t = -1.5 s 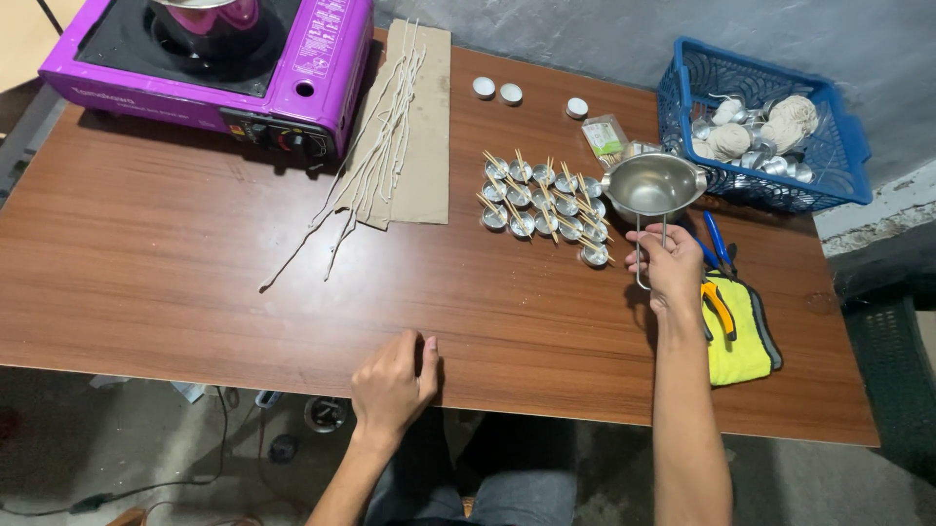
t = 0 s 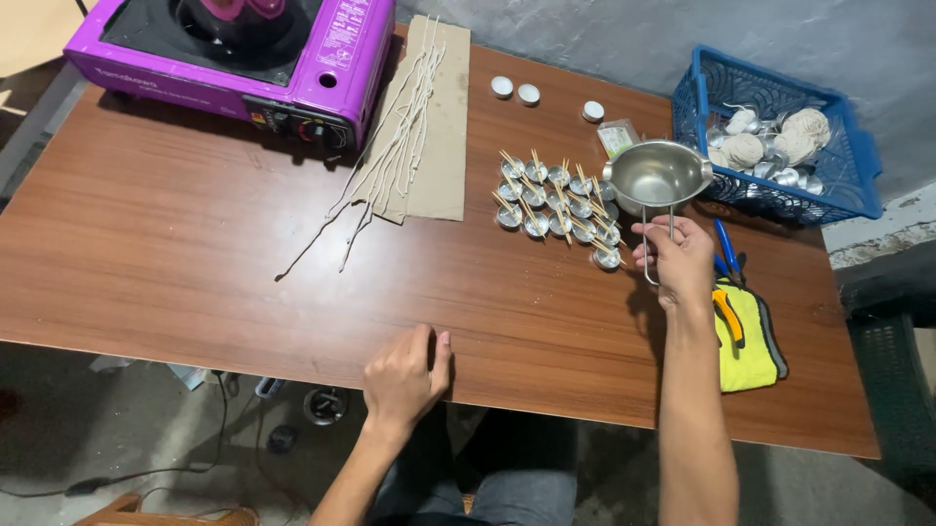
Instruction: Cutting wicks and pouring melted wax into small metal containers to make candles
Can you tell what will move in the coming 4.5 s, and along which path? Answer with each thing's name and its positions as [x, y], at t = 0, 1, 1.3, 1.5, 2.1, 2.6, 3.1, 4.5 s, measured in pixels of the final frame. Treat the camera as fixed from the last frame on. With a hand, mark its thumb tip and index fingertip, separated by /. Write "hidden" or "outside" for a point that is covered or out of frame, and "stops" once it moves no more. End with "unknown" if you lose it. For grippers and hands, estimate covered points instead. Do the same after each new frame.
steel melting pot with wire handle: [657, 175] [657, 171] [659, 170] [657, 171] [649, 168] [639, 159] stops
right hand: [648, 227]/[655, 221] [648, 223]/[656, 218] [649, 224]/[657, 216] [649, 225]/[657, 217] [644, 219]/[652, 212] [634, 212]/[642, 205] stops

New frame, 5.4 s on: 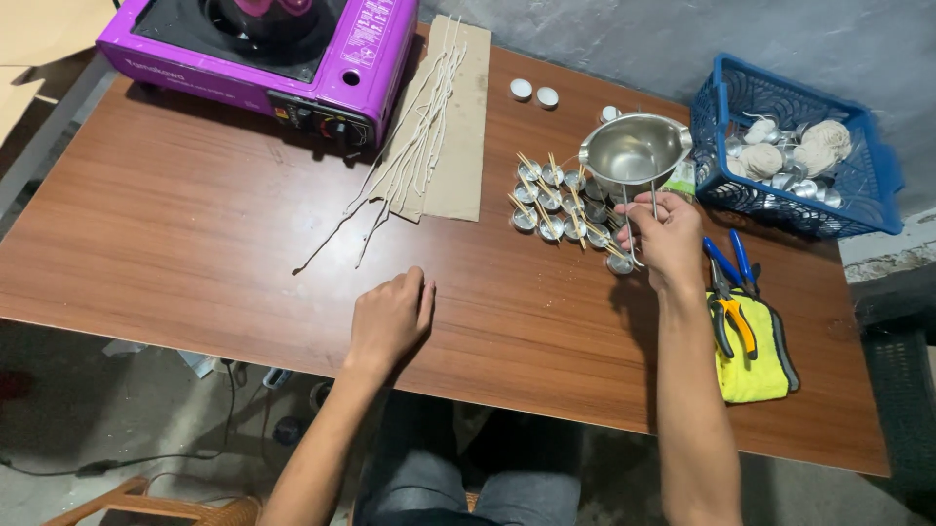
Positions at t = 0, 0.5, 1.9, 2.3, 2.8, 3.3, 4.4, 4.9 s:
steel melting pot with wire handle: [635, 152] [636, 151] [630, 150] [613, 143] [612, 143] [613, 140] [607, 153] [605, 167]
right hand: [629, 209]/[635, 200] [631, 208]/[638, 200] [628, 205]/[635, 198] [613, 203]/[619, 194] [611, 203]/[618, 193] [612, 200]/[619, 191] [614, 209]/[619, 201] [612, 230]/[617, 219]

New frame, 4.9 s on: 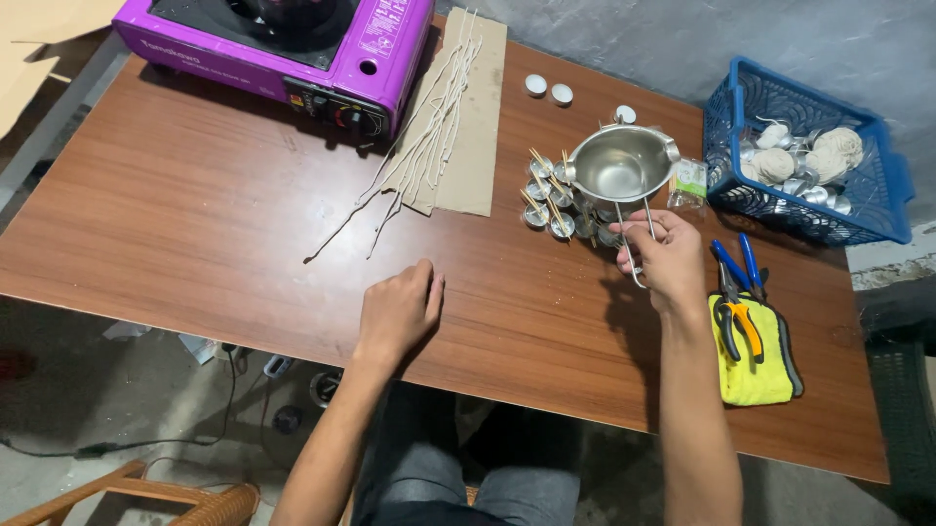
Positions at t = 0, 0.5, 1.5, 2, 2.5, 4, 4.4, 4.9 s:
steel melting pot with wire handle: [620, 165] [618, 163] [618, 163] [621, 162] [616, 166] [641, 171] stops
right hand: [625, 228]/[630, 218] [619, 228]/[625, 217] [620, 229]/[625, 216] [622, 226]/[626, 216] [621, 227]/[626, 217] [637, 234]/[645, 225] stops

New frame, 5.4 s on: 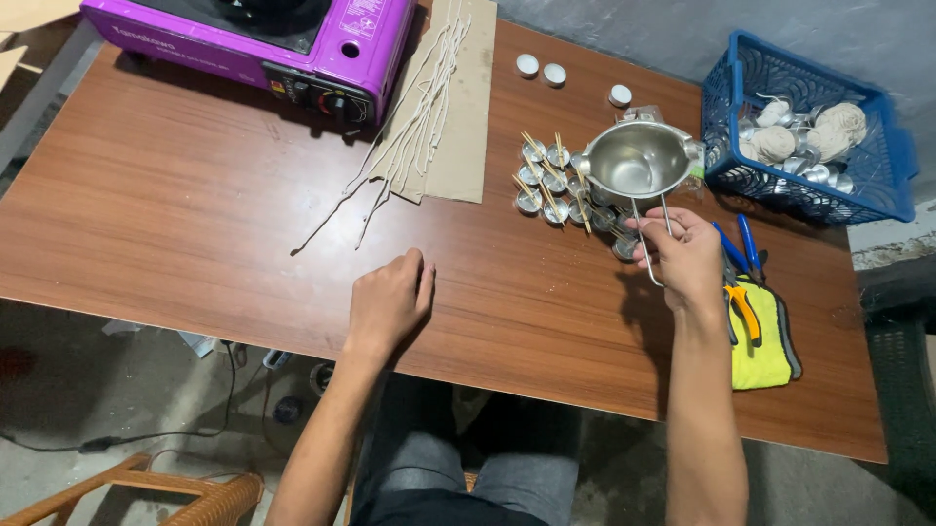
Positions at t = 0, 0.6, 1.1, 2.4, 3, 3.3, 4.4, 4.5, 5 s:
steel melting pot with wire handle: [639, 162] [652, 166] [654, 168] [657, 166] [658, 168] [658, 169] [683, 181] stops
right hand: [640, 223]/[646, 215] [647, 230]/[655, 219] [647, 231]/[655, 221] [650, 230]/[658, 221] [650, 232]/[657, 222] [649, 232]/[658, 223] [671, 245]/[679, 236] stops

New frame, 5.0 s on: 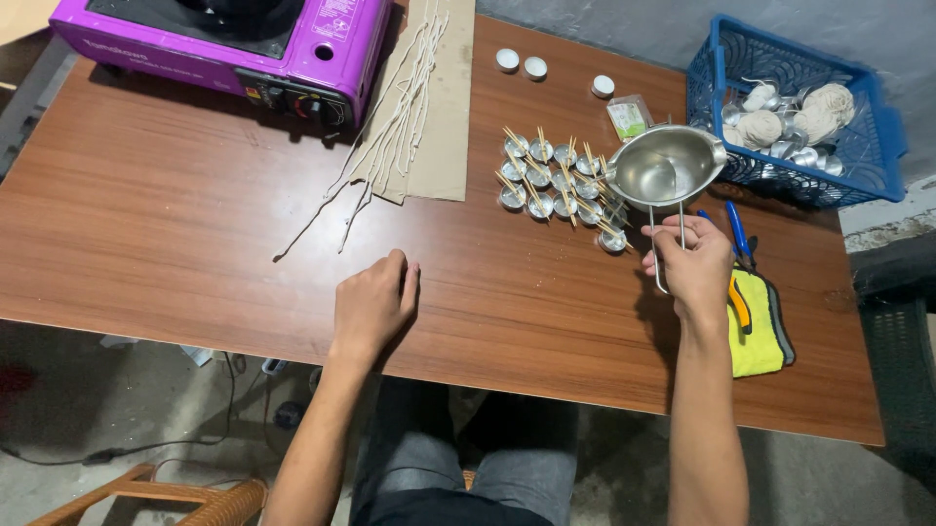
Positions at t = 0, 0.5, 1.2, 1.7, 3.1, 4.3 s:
steel melting pot with wire handle: [665, 167] [667, 168] [676, 181] [694, 186] [691, 180] [686, 193]
right hand: [656, 234]/[663, 224] [658, 235]/[664, 225] [677, 238]/[683, 232] [681, 248]/[690, 240] [676, 243]/[683, 236] [682, 250]/[690, 244]

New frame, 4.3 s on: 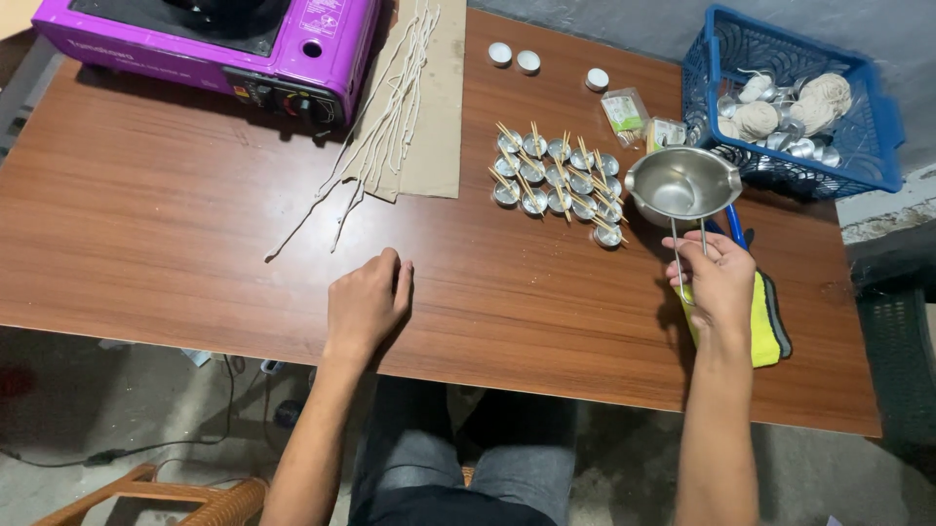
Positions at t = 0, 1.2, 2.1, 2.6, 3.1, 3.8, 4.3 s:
steel melting pot with wire handle: [682, 186] [690, 199] [689, 201] [679, 195] [674, 184] [674, 183] [660, 190]
right hand: [678, 244]/[686, 237] [674, 269]/[684, 260] [674, 270]/[683, 261] [672, 267]/[680, 258] [661, 258]/[672, 249] stops

